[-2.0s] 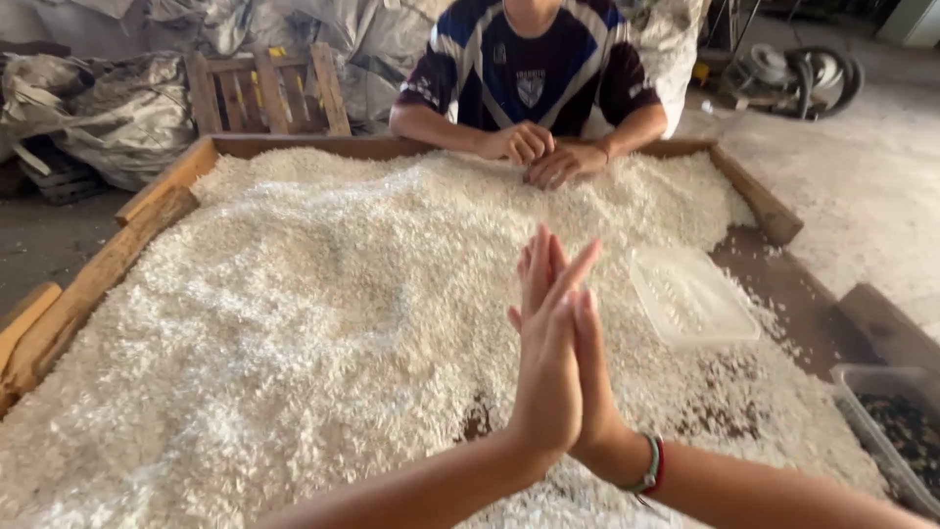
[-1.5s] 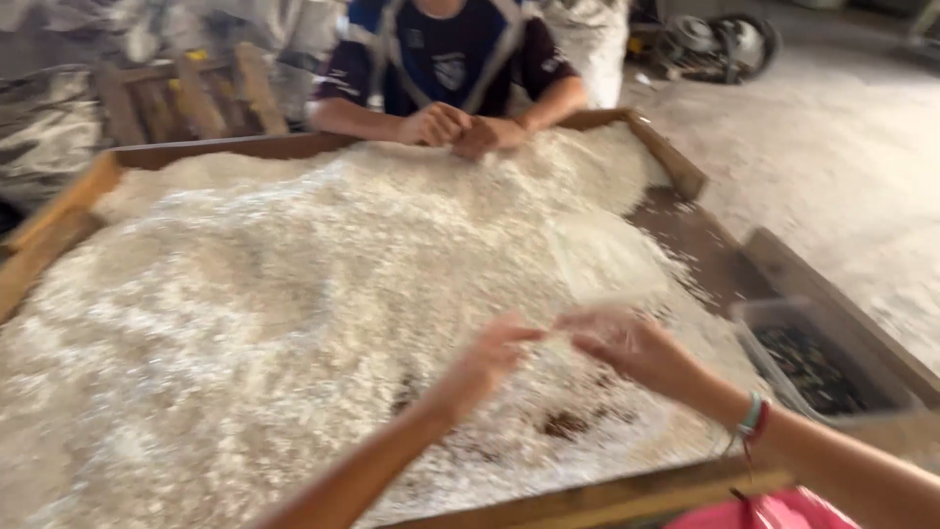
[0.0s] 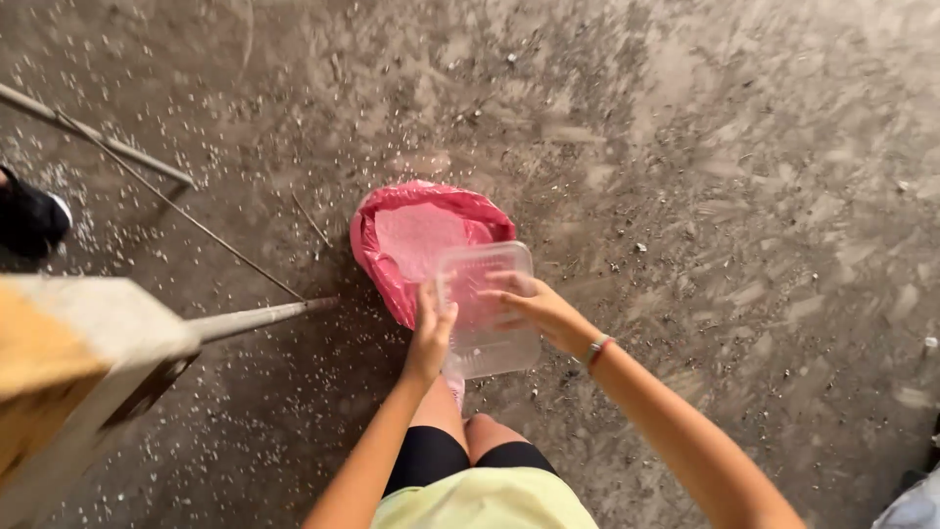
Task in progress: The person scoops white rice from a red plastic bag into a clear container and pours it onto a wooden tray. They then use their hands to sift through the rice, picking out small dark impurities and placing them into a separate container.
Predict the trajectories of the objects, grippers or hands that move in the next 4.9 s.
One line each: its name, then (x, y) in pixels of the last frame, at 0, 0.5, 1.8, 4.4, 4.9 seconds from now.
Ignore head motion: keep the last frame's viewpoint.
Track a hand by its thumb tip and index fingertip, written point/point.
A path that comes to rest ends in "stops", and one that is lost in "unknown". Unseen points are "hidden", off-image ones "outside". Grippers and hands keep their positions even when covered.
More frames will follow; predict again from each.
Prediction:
clear plastic container: (488, 309) (438, 236) hidden (446, 262) (435, 244)
red plastic bag of rice: (426, 247) (428, 236) (397, 223) (397, 237) (397, 237)
left hand: (452, 300)/(429, 272) (408, 277)/(397, 267) (360, 267)/(345, 254) unknown
right hand: (492, 293)/(487, 272) (448, 250)/(438, 235) (393, 251)/(376, 246) (449, 226)/(451, 243) (438, 212)/(438, 237)

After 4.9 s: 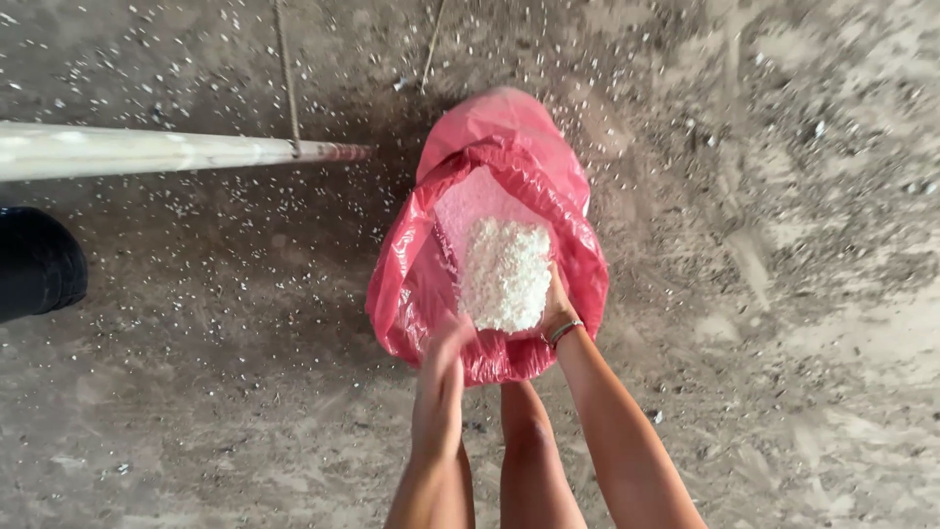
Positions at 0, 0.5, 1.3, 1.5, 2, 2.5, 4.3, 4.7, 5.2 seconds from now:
clear plastic container: (507, 276) (540, 347) outside hidden hidden hidden hidden hidden hidden
left hand: (457, 355)/(465, 313) (473, 332)/(477, 271) unknown
right hand: (551, 253)/(520, 264) (596, 287)/(534, 288) unknown

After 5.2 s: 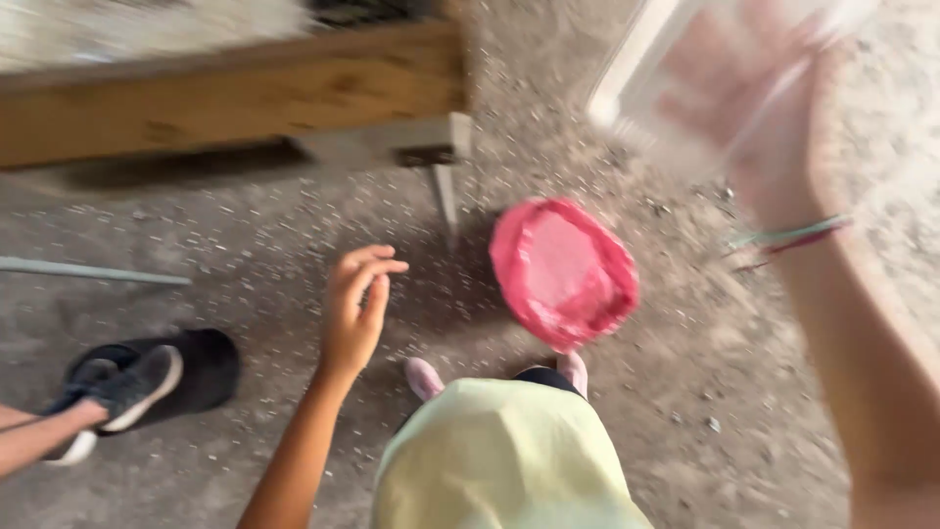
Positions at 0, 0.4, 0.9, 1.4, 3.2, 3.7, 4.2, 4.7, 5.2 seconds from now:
clear plastic container: (720, 66) (667, 298) (577, 289) (571, 279) (566, 270) (570, 293) (552, 283) (577, 281) (590, 280)
left hand: (383, 275)/(405, 270) (559, 339)/(551, 336) (590, 340)/(563, 372) (597, 324)/(593, 333) unknown
right hand: (806, 43)/(739, 15) (655, 288)/(664, 285) (571, 308)/(562, 273) (563, 285)/(552, 257) (552, 271)/(557, 271) (560, 277)/(559, 284) (557, 260)/(552, 271) (595, 261)/(585, 269) (612, 271)/(599, 282)

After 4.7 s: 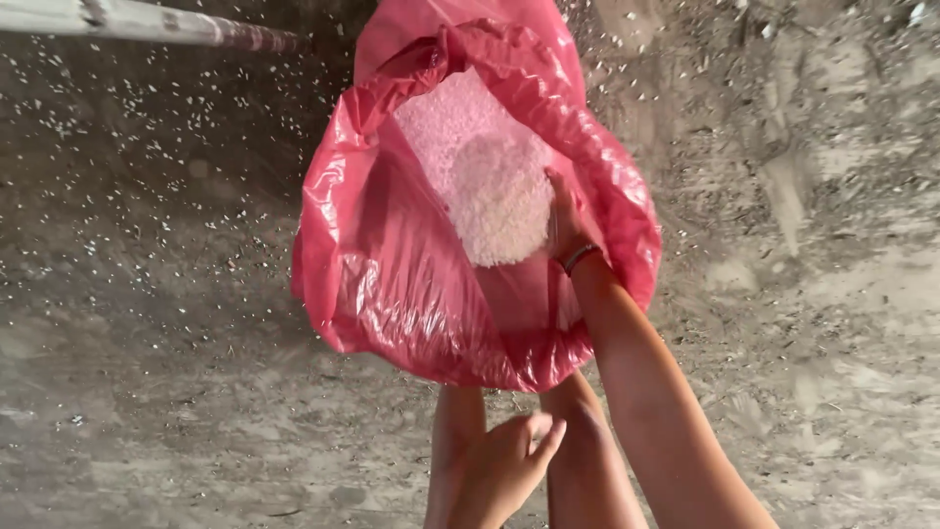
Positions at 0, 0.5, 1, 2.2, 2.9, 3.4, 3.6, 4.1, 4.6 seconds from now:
clear plastic container: (499, 200) (515, 224) (518, 247) hidden hidden hidden hidden hidden hidden
left hand: (558, 417)/(554, 406) (451, 215)/(450, 166) (428, 256)/(444, 189) unknown
right hand: (548, 168)/(527, 169) (583, 186)/(555, 191) (593, 205)/(548, 211) unknown

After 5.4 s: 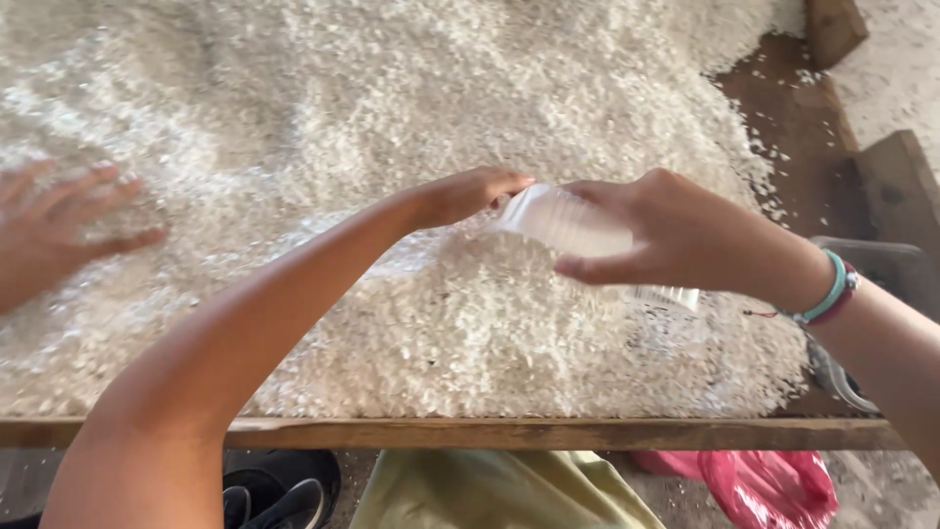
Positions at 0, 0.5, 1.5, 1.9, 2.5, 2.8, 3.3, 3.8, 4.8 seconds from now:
clear plastic container: (595, 242) (593, 237) hidden hidden hidden hidden (761, 142) stops
left hand: (530, 174)/(544, 200) (560, 227)/(565, 234) (329, 232)/(339, 223) (411, 357)/(428, 355) (425, 342)/(431, 348) (424, 347)/(435, 340) (415, 297)/(423, 292) (425, 349)/(441, 343) (414, 321)/(422, 313)
right hand: (561, 275)/(547, 213) (623, 296)/(601, 190) unknown

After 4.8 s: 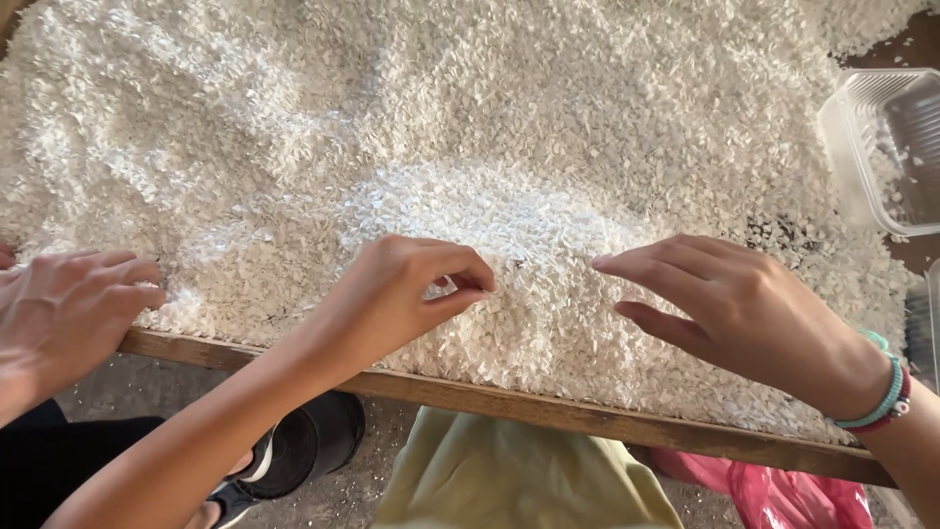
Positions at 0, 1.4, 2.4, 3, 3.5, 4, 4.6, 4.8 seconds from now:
left hand: (481, 300)/(490, 293) (554, 342)/(555, 332) (368, 248)/(374, 230) (509, 275)/(519, 266) (513, 268)/(520, 262) (540, 261)/(547, 255) (518, 220)/(534, 206) (516, 217)/(533, 206)
right hand: (625, 317)/(599, 267) (591, 333)/(604, 334) outside (833, 248)/(807, 238) (803, 278)/(787, 248) (596, 296)/(577, 258) (544, 298)/(544, 285) (541, 292)/(550, 283)

